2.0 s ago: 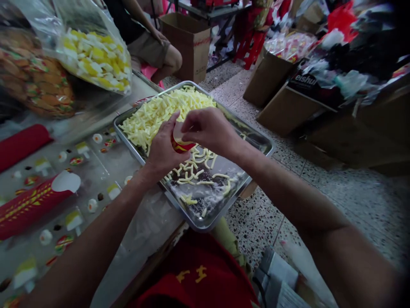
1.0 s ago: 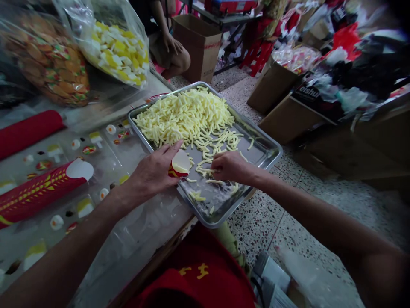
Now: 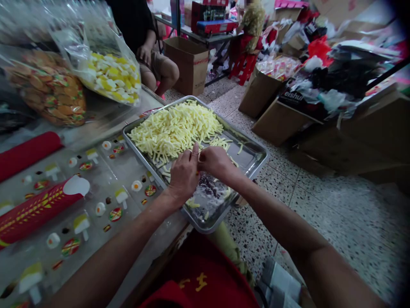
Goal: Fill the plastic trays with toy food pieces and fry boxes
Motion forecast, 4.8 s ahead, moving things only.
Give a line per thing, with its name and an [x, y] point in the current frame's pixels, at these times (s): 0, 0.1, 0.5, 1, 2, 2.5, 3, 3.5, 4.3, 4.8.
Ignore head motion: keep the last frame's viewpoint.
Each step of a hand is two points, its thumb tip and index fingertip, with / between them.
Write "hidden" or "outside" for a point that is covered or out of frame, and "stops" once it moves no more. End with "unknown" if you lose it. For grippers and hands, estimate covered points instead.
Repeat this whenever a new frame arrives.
red fry box with yellow W: [188, 156] [190, 154] [196, 147] [171, 146] [160, 174] [168, 174] [126, 190] [65, 213] outside outside
nested stack of red fry boxes with yellow logos: [42, 210] [42, 210] [42, 210] [42, 210] [42, 210] [42, 210] [42, 210] [46, 213] outside outside
left hand: [198, 170]/[197, 144] [198, 168]/[199, 141] [198, 151]/[191, 121] [183, 155]/[171, 127] [166, 183]/[158, 153] [175, 184]/[166, 155] [139, 205]/[121, 178] [60, 236]/[28, 202] outside outside

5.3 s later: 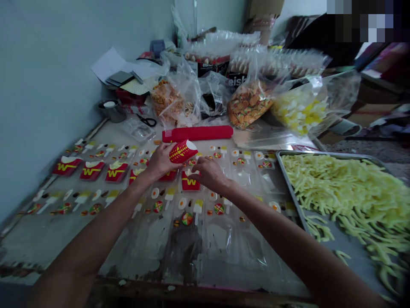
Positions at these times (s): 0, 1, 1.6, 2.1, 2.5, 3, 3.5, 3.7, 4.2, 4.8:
red fry box with yellow W: hidden [286, 210] [331, 241] [369, 265] [361, 254] outside outside outside [407, 251] outside
nested stack of red fry boxes with yellow logos: [182, 153] hidden [202, 170] stops
right hand: [191, 174]/[194, 173] [297, 216]/[294, 222] outside [403, 283]/[393, 268] [401, 283]/[394, 281] outside outside outside outside outside

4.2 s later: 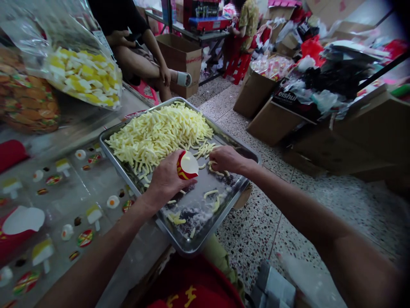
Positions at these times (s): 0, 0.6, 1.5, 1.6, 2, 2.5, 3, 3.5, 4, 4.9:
red fry box with yellow W: [187, 166] [192, 164] [165, 161] [161, 163] [166, 173] [148, 184] outside outside outside outside
nested stack of red fry boxes with yellow logos: [17, 233] [17, 233] [17, 233] [17, 233] [17, 233] [17, 233] [17, 233] [17, 233] [17, 233] outside
left hand: [197, 180]/[185, 152] [198, 170]/[191, 156] [177, 171]/[162, 146] [176, 172]/[160, 147] [178, 182]/[166, 157] [163, 192]/[150, 168] [45, 233]/outside [19, 240]/outside [12, 245]/outside unknown
right hand: [217, 165]/[215, 164] [196, 160]/[199, 164] [219, 176]/[220, 177] [217, 170]/[217, 169] [210, 162]/[210, 162] [163, 177]/[161, 177] outside outside outside outside

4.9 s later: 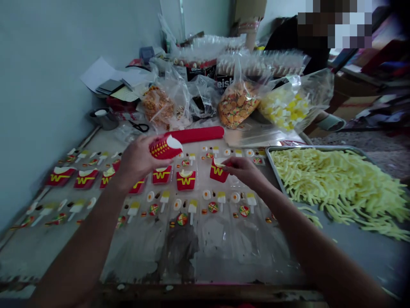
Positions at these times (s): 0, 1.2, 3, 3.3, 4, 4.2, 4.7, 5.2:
red fry box with yellow W: [219, 171] [211, 174] [210, 164] stops
red fry box with yellow W: hidden hidden [342, 232] [368, 246] [345, 227] [343, 228] [359, 233] [341, 230]
nested stack of red fry boxes with yellow logos: [165, 147] [193, 171] [221, 182] stops
left hand: [174, 159]/[165, 139] [195, 183]/[192, 157] [331, 235]/[351, 221] [361, 259]/[393, 243] [353, 246]/[361, 213] [349, 245]/[356, 212] [361, 249]/[376, 217] [342, 242]/[357, 212]
right hand: [221, 167]/[221, 168] [213, 169]/[208, 166] [356, 240]/[345, 236] [385, 263]/[374, 259] [408, 254]/[399, 243] outside [402, 263]/[390, 253] [391, 239]/[387, 239]

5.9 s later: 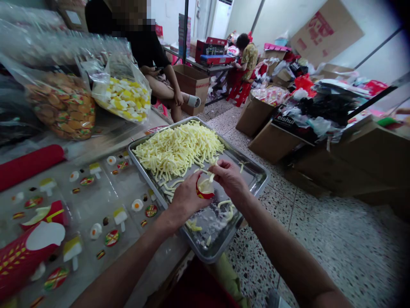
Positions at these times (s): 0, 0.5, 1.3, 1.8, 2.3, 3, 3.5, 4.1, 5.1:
red fry box with yellow W: [205, 186] [198, 180] [187, 180] [191, 184] [181, 179] [160, 193] [103, 193] [98, 202] [98, 200]
nested stack of red fry boxes with yellow logos: [27, 255] [27, 255] [27, 255] [27, 255] [27, 255] [27, 255] [27, 255] [18, 257] [59, 205]
left hand: [208, 198]/[203, 172] [199, 181]/[195, 161] [196, 189]/[188, 164] [196, 191]/[191, 167] [188, 196]/[188, 180] [168, 206]/[155, 179] [105, 216]/[77, 182] [52, 264]/[25, 225] [77, 208]/[76, 182]
right hand: [210, 168]/[217, 169] [198, 172]/[197, 176] [210, 176]/[207, 169] [211, 178]/[209, 179] [187, 193]/[185, 194] [155, 193]/[155, 198] [99, 196]/[100, 191] [98, 198]/[94, 199] [63, 201]/[69, 204]

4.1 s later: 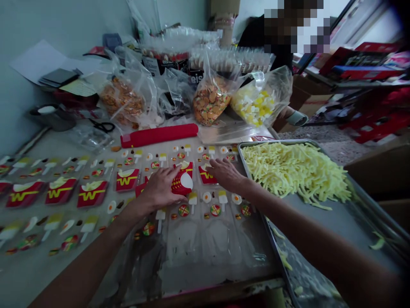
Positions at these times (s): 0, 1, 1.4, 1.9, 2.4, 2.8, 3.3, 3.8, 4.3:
red fry box with yellow W: [208, 175] [215, 175] stops
red fry box with yellow W: hidden hidden [237, 158] [242, 176] [291, 208] [326, 207] [289, 182] [272, 181] [253, 180]
nested stack of red fry boxes with yellow logos: [180, 184] [206, 167] [213, 163] [197, 167] stops
left hand: [186, 199]/[183, 167] [212, 175]/[219, 157] [224, 174]/[228, 147] [243, 182]/[250, 154] [289, 218]/[299, 191] [328, 215]/[347, 194] [294, 196]/[300, 164] [277, 197]/[280, 164] [259, 193]/[259, 161]
right hand: [214, 173]/[209, 172] [214, 167]/[209, 169] [240, 161]/[237, 163] [314, 193]/[313, 196] [313, 211]/[310, 205] [335, 206]/[330, 203] [314, 203]/[309, 195] [285, 214]/[281, 211] [266, 201]/[262, 198]

